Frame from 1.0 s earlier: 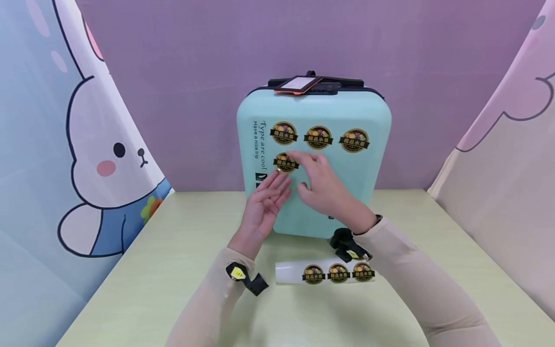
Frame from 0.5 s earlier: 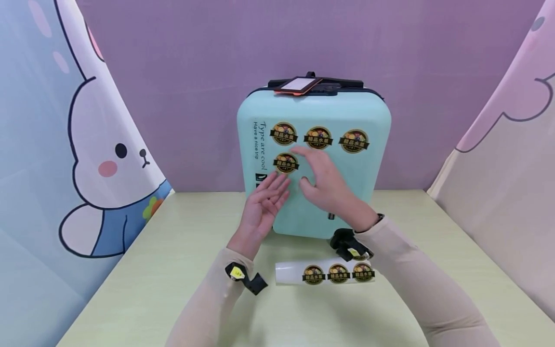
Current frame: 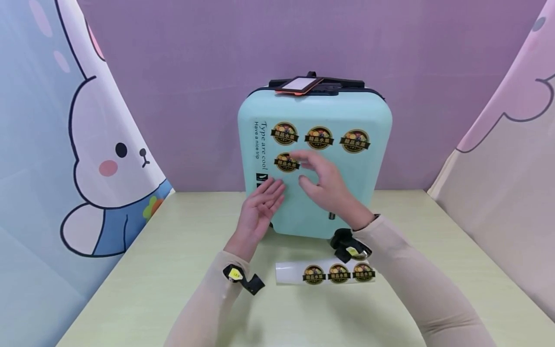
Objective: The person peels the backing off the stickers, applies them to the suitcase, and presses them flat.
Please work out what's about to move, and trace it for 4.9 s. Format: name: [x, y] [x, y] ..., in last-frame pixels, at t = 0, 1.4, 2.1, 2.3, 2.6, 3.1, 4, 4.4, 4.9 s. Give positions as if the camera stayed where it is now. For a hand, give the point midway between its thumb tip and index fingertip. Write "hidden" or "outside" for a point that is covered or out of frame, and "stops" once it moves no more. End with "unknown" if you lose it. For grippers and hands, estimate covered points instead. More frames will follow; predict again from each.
left hand: [271, 185] [266, 189] [265, 190] [264, 191] [263, 192] [263, 197] [270, 217] [278, 228] [285, 240]
right hand: [294, 166] [278, 160] [290, 176] [297, 171] [303, 168] [315, 169] [316, 204] [313, 221] [313, 241]

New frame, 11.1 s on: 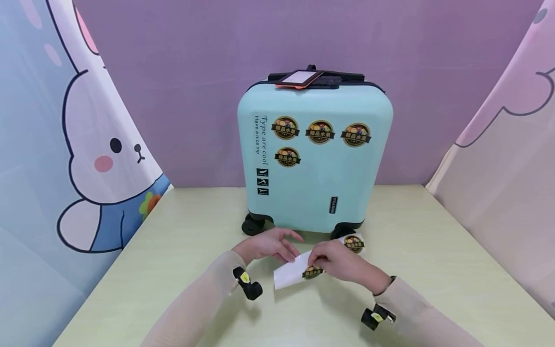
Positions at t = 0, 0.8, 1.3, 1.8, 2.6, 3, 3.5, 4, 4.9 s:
round black and gold sticker: [312, 272] [315, 275] [317, 276] [319, 277] [323, 261] [324, 254] [327, 243] [327, 234] [323, 226]
left hand: [297, 251] [296, 254] [295, 255] [293, 255] [290, 253] [290, 247] [292, 244] [298, 238] [311, 233]
right hand: [311, 266] [312, 269] [314, 270] [317, 267] [322, 251] [323, 244] [328, 232] [329, 224] [325, 215]

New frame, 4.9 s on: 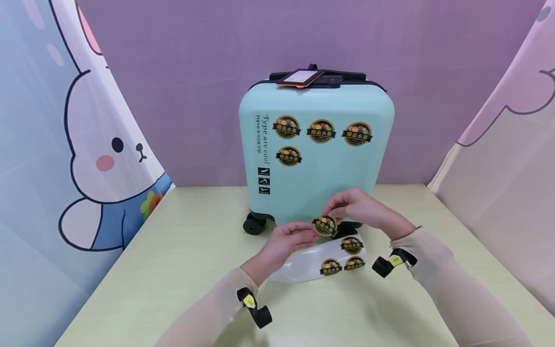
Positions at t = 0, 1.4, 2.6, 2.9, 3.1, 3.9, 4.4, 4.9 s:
round black and gold sticker: [324, 226] [324, 206] [322, 183] [322, 178] [322, 174] [320, 164] stops
left hand: [312, 232] [314, 218] [313, 197] [313, 193] [313, 189] [313, 179] stops
right hand: [326, 214] [327, 191] [327, 167] [327, 162] [327, 159] [324, 155] stops

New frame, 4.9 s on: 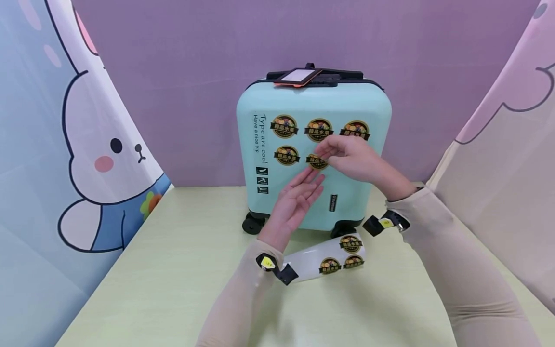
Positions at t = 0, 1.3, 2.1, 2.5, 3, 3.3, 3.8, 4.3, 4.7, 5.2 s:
left hand: [312, 175] [312, 176] [311, 176] [311, 176] [309, 176] [307, 177] [299, 183] [293, 186] stops
right hand: [320, 155] [324, 158] [325, 156] [326, 154] [332, 148] [329, 154] [324, 168] [323, 169] [324, 157] [314, 158]

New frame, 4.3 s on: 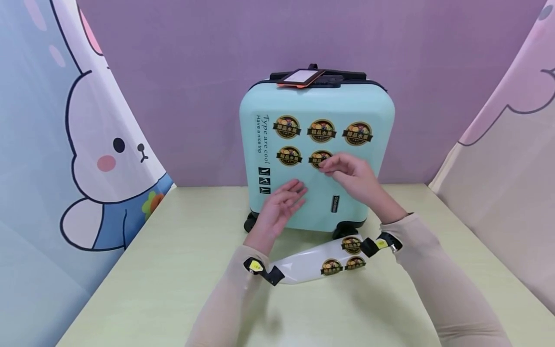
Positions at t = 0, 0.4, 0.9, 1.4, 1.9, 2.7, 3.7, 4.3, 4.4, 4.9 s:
left hand: [296, 187] [294, 187] [294, 188] [294, 189] [289, 188] [287, 190] [297, 211] [307, 231] [308, 234] [311, 246]
right hand: [326, 170] [326, 158] [316, 159] [313, 169] [317, 178] [339, 169] [342, 201] [337, 230] [336, 235] [334, 253]

